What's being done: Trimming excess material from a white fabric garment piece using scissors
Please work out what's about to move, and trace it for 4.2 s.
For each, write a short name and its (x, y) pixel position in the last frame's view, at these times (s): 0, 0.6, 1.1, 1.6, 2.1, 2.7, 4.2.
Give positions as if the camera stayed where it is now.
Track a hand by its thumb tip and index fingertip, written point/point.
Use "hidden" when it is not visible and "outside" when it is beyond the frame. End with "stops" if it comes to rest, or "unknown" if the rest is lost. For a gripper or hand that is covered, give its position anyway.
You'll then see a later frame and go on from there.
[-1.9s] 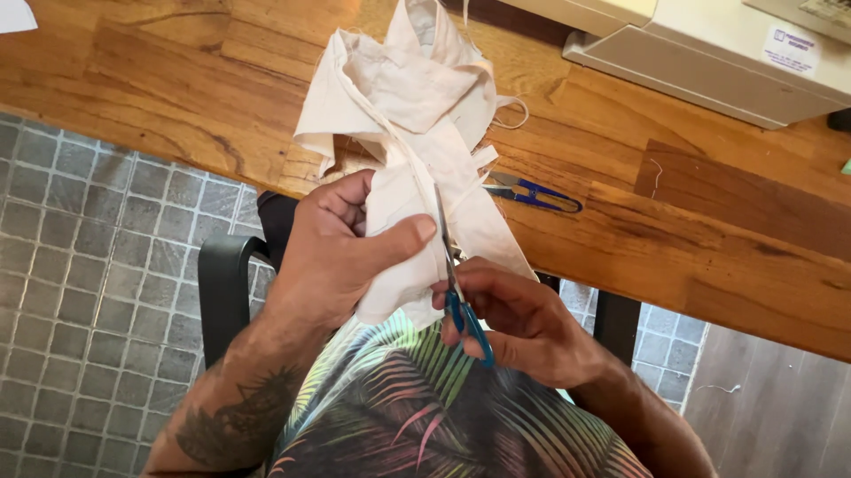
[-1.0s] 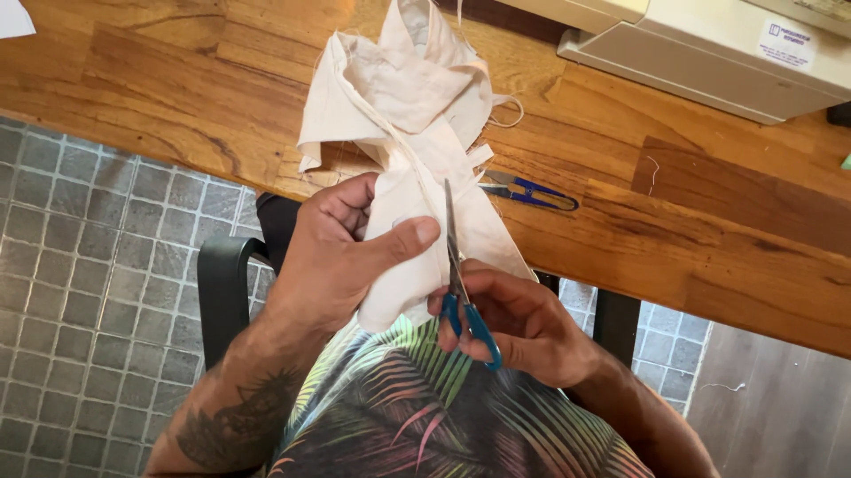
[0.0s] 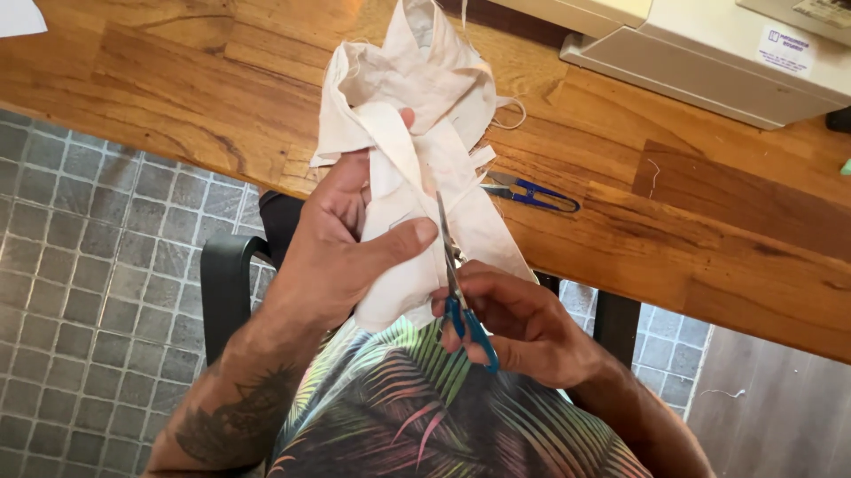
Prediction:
white fabric garment piece: (415, 157) (415, 157) (416, 156) (411, 155) (390, 181) (387, 186) (402, 192)
left hand: (432, 230)/(411, 123) (424, 219)/(404, 122) (404, 177)/(339, 192) (428, 227)/(430, 199) (411, 235)/(416, 161) (410, 245)/(415, 160) (435, 261)/(433, 153)
right hand: (472, 352)/(445, 305) (476, 351)/(452, 307) (470, 352)/(454, 294) (473, 363)/(448, 310) (475, 363)/(445, 311) (465, 367)/(434, 303) (458, 340)/(435, 286)

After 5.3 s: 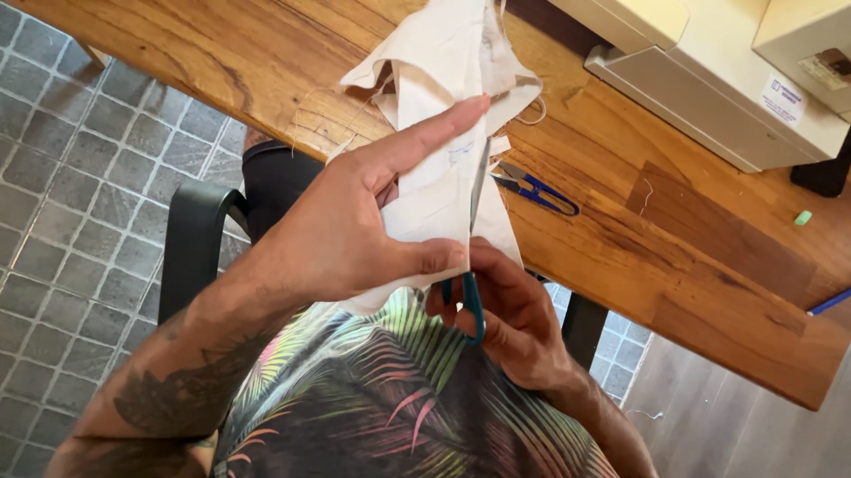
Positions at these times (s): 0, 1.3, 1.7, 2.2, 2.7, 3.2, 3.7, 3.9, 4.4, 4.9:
white fabric garment piece: (441, 162) (442, 168) (443, 169) (443, 154) (440, 158) (437, 160) (438, 166) (438, 169) (446, 178) (454, 188)
left hand: (465, 253)/(478, 108) (463, 261)/(483, 114) (463, 259)/(484, 108) (462, 182)/(471, 109) (461, 200)/(466, 102) (466, 202)/(460, 101) (464, 222)/(471, 109) (466, 229)/(477, 116) (472, 238)/(486, 121) (472, 254)/(493, 138)
right hand: (462, 317)/(444, 268) (465, 315)/(447, 265) (469, 310)/(452, 260) (462, 315)/(458, 259) (467, 321)/(444, 274) (464, 326)/(448, 271) (465, 329)/(453, 274) (467, 329)/(454, 274) (474, 326)/(452, 270) (475, 332)/(456, 273)

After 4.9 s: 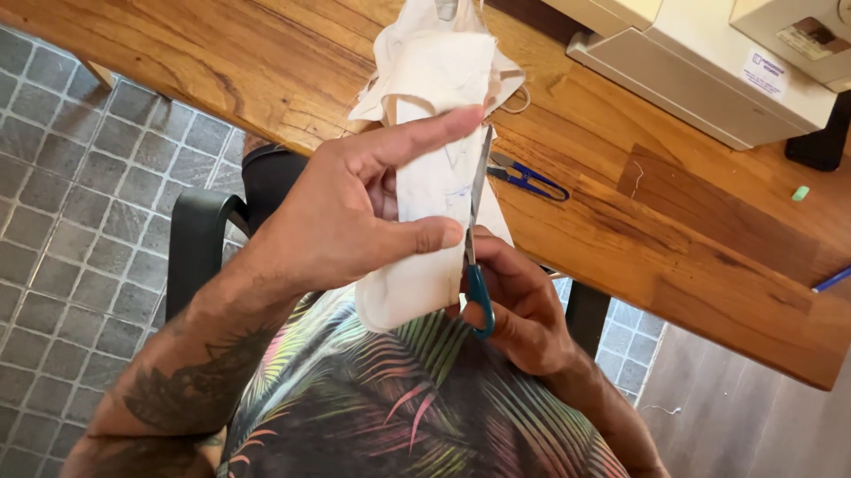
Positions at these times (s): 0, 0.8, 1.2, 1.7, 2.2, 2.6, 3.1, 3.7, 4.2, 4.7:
white fabric garment piece: (439, 170) (438, 176) (442, 175) (441, 177) (445, 178) (433, 167) (422, 153) (424, 157) (427, 165) (431, 166)
left hand: (459, 234)/(474, 119) (465, 243)/(474, 116) (467, 247)/(476, 111) (461, 242)/(476, 115) (464, 244)/(479, 110) (467, 220)/(461, 98) (449, 172)/(440, 102) (452, 182)/(441, 105) (457, 194)/(455, 114) (459, 204)/(459, 110)
right hand: (467, 312)/(448, 257) (470, 317)/(452, 262) (477, 328)/(452, 268) (476, 322)/(453, 262) (463, 309)/(450, 255) (460, 304)/(450, 253) (455, 305)/(437, 249) (452, 302)/(437, 249) (456, 300)/(444, 246) (456, 296)/(441, 241)

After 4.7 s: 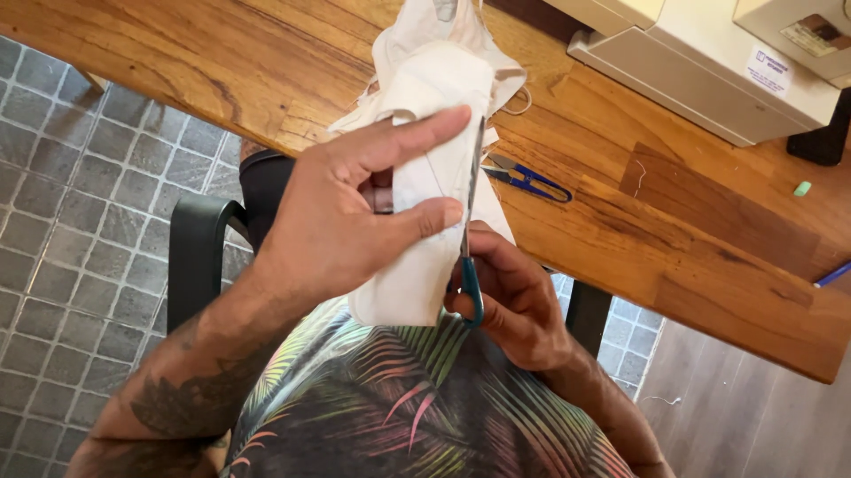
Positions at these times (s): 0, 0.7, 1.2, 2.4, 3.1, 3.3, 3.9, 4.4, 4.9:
white fabric garment piece: (433, 173) (436, 146) (445, 150) (459, 134) (464, 130) (446, 132) (446, 127) (443, 137) (441, 141)
teal-handled scissors: (467, 234) (464, 237) (469, 231) (478, 228) (490, 222) (478, 229) (481, 238) (480, 251) (477, 246)
left hand: (463, 211)/(461, 116) (456, 167)/(444, 104) (464, 189)/(440, 102) (444, 168)/(426, 130) (425, 88)/(393, 108) (408, 116)/(377, 111) (476, 173)/(464, 131) (471, 185)/(447, 164) (470, 190)/(450, 163)
right hand: (461, 303)/(445, 247) (466, 307)/(443, 248) (467, 302)/(462, 242) (471, 294)/(465, 242) (477, 285)/(480, 234) (473, 292)/(467, 239) (477, 300)/(462, 244) (483, 317)/(458, 250) (475, 309)/(466, 249)

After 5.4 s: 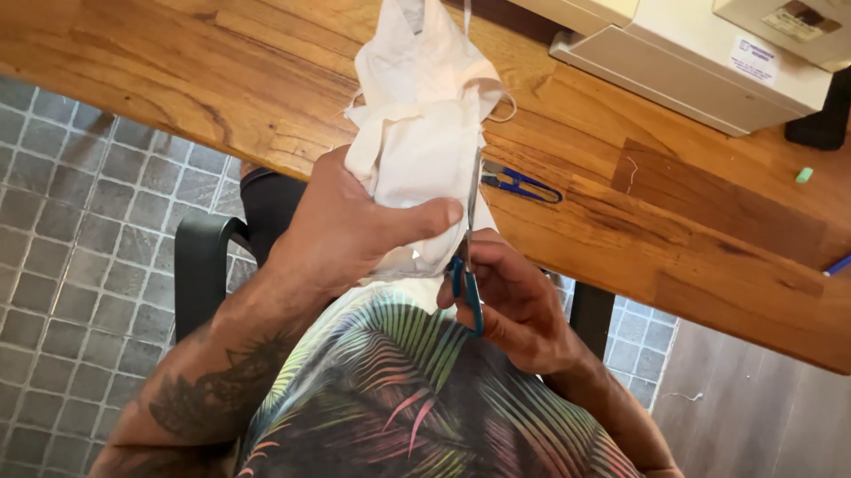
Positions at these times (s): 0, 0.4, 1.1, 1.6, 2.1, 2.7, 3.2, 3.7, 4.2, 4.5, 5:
white fabric garment piece: (425, 151) (423, 154) (422, 154) (426, 157) (427, 154) (421, 119) (421, 134) (423, 136) (428, 139) (433, 148) (432, 150)
teal-handled scissors: (468, 247) (466, 249) (464, 245) (468, 240) (467, 238) (457, 263) (454, 256) (459, 254) stops
left hand: (459, 207)/(442, 181) (456, 210)/(444, 174) (454, 209)/(442, 178) (456, 209)/(438, 187) (457, 211)/(437, 190) (445, 129)/outside (446, 202)/(415, 91) (452, 200)/(406, 93) (456, 212)/(420, 105) (456, 226)/(431, 118) (458, 231)/(437, 127)
right hand: (468, 313)/(454, 253) (467, 317)/(465, 253) (464, 313)/(458, 256) (466, 307)/(454, 253) (464, 306)/(453, 255) (461, 326)/(449, 284) (457, 319)/(439, 271) (461, 319)/(442, 263) (464, 317)/(442, 261) (466, 316)/(452, 262) (465, 315)/(458, 255)

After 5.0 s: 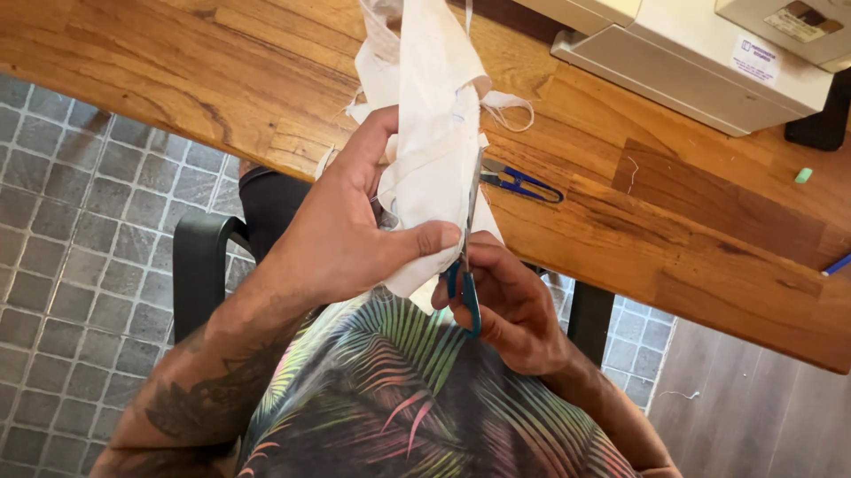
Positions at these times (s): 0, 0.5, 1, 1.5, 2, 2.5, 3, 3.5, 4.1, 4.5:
left hand: (460, 231)/(438, 126) (448, 241)/(441, 144) (458, 204)/(451, 208) (458, 209)/(454, 208) (459, 213)/(453, 219) (468, 218)/(459, 230) (462, 220)/(449, 226) (464, 223)/(446, 232) (469, 181)/(460, 186) (473, 180)/(478, 150)

